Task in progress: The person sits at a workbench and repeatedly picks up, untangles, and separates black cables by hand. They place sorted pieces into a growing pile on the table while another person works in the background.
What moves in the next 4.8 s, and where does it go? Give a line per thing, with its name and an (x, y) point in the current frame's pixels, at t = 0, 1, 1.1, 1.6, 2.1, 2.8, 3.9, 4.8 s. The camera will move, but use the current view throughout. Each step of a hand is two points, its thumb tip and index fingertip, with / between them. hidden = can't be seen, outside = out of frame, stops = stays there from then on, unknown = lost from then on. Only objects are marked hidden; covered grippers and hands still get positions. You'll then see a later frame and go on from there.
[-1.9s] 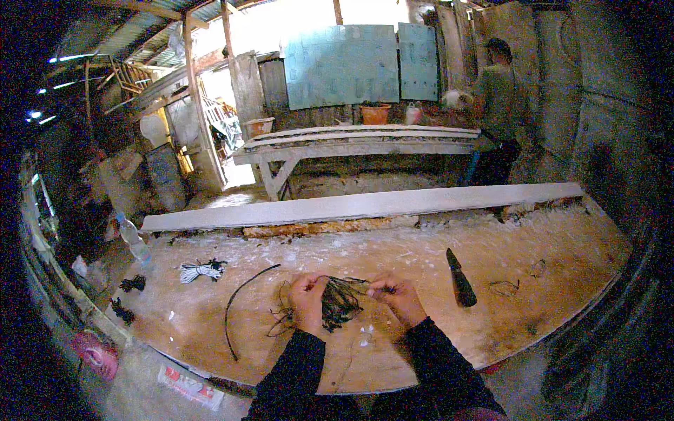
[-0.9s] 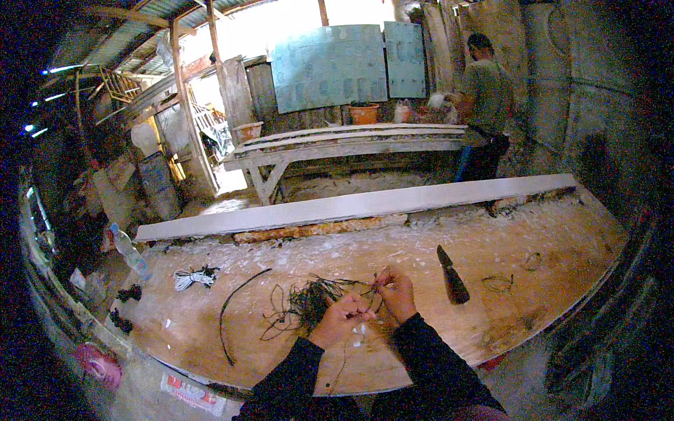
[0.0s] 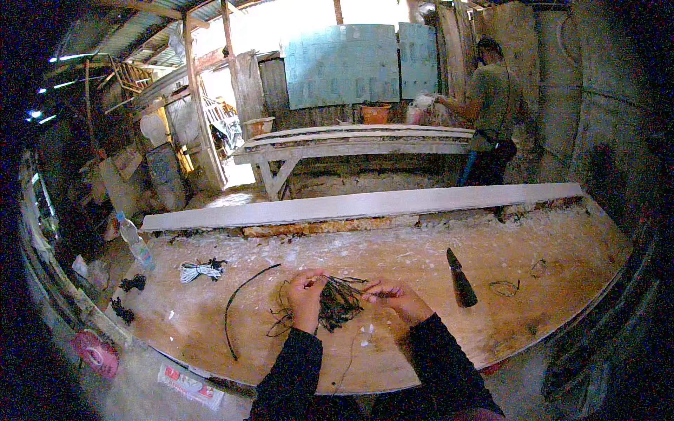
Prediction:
long black plastic strip: (233, 296) (233, 296) (233, 296) (233, 296) (233, 296) (231, 302) (341, 269) (365, 287)
tangled bunch of thin black strands: (334, 301) (327, 299) (327, 299) (336, 304) (320, 301) (327, 303) (303, 302) (303, 302)
left hand: (324, 278)/(323, 278) (382, 320)/(384, 314) (383, 321)/(385, 317) (337, 288)/(336, 287) (308, 274)/(306, 275) (260, 282)/(256, 275) (343, 266)/(342, 262) (372, 283)/(369, 279)
right hand: (372, 301)/(364, 296) (389, 276)/(393, 273) (390, 277)/(395, 274) (376, 283)/(382, 285) (345, 316)/(348, 317) (355, 302)/(359, 298) (379, 276)/(376, 280) (381, 275)/(373, 279)

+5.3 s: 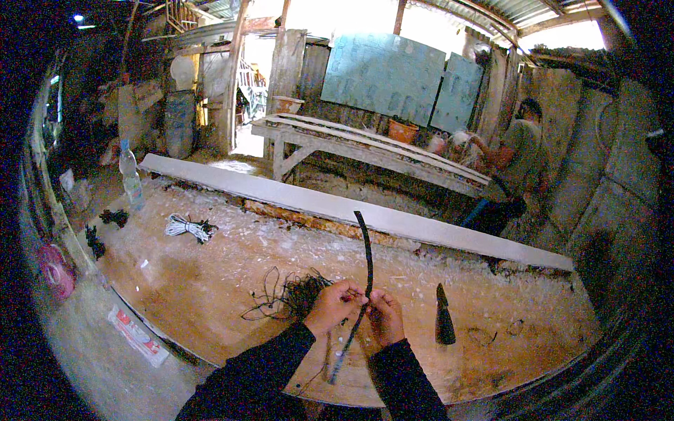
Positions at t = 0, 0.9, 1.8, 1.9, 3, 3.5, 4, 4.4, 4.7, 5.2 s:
left hand: (365, 297)/(361, 295) (362, 292)/(361, 299) (362, 298)/(360, 300) (363, 299)/(361, 300) (362, 295)/(358, 299) (361, 295)/(358, 299) (356, 299)/(353, 297) (355, 296)/(351, 295) (355, 294)/(353, 293) (353, 287)/(352, 288)

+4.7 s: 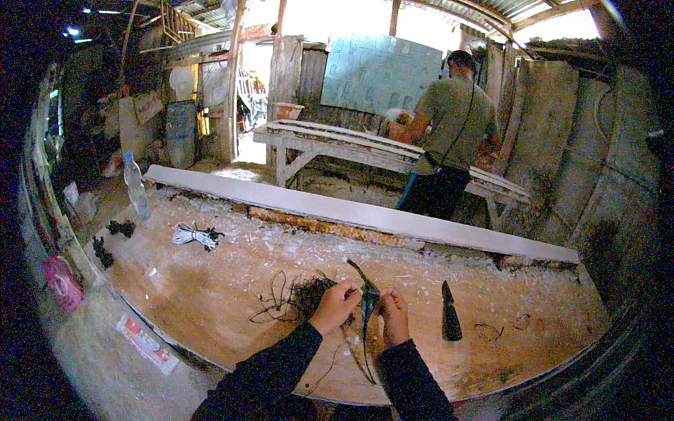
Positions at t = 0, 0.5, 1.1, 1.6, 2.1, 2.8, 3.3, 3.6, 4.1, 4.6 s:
left hand: (361, 294)/(359, 293) (358, 288)/(357, 288) (358, 289)/(356, 286) (360, 289)/(359, 284) (362, 295)/(363, 284) (361, 291)/(361, 280) (363, 296)/(365, 281) (361, 297)/(365, 281) (357, 287)/(358, 273) (364, 292)/(365, 294)
right hand: (384, 293)/(381, 297) (378, 295)/(376, 299) (366, 302)/(367, 303) (370, 300)/(370, 303) (378, 299)/(376, 301) (379, 296)/(379, 301) (372, 299)/(373, 305) (375, 296)/(376, 303) (387, 292)/(386, 300) (370, 301)/(370, 306)

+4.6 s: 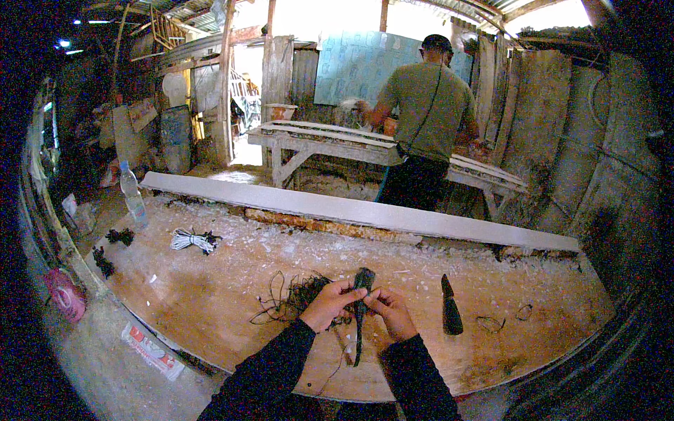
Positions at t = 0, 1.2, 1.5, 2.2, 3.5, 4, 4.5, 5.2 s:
left hand: (361, 288)/(363, 290) (369, 302)/(370, 280) (363, 301)/(366, 281) (361, 296)/(362, 279) (359, 291)/(363, 278) (364, 298)/(368, 279) (368, 295)/(370, 286) (361, 290)/(361, 282)
right hand: (368, 298)/(368, 302) (373, 294)/(375, 302) (375, 293)/(375, 301) (363, 300)/(369, 304) (377, 291)/(380, 297) (381, 292)/(385, 291) (364, 308)/(366, 295) (353, 332)/(355, 317)

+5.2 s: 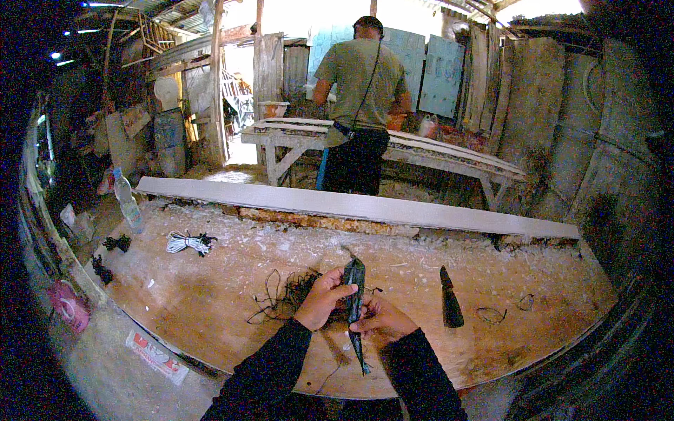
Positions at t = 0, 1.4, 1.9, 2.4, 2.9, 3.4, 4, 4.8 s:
long black plastic strip: (354, 300) (355, 322) (359, 327) (359, 329) (358, 330) (355, 329) (358, 335) (366, 338)
left hand: (357, 286)/(357, 278) (359, 289)/(356, 292) (365, 295)/(364, 299) (364, 292)/(361, 298) (366, 293)/(365, 298) (368, 293)/(364, 297) (363, 298)/(362, 302) (358, 290)/(360, 291)
right hand: (351, 329)/(352, 313) (373, 286)/(375, 295) (378, 284)/(377, 289) (373, 287)/(376, 294) (377, 284)/(379, 289) (381, 282)/(382, 288) (369, 292)/(377, 300) (362, 301)/(370, 305)

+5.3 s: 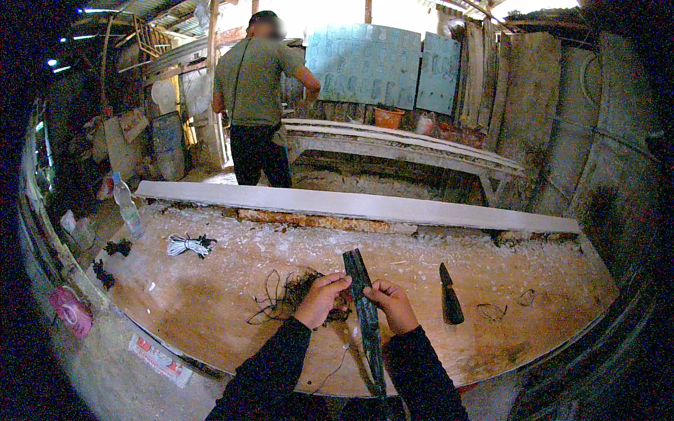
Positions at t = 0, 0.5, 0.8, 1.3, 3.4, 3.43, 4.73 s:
long black plastic strip: (370, 332) (355, 326) (362, 313) (365, 309) (356, 306) (356, 306) (352, 302)
left hand: (349, 278)/(353, 283) (338, 270)/(341, 275) (359, 290)/(360, 287) (356, 284)/(360, 288) (362, 296)/(358, 293) (362, 297)/(358, 293) (358, 291)/(358, 291)
right hand: (367, 290)/(370, 295) (355, 305)/(361, 309) (366, 291)/(369, 296) (371, 285)/(373, 293) (367, 296)/(369, 296) (367, 296)/(370, 296) (362, 294)/(365, 299)

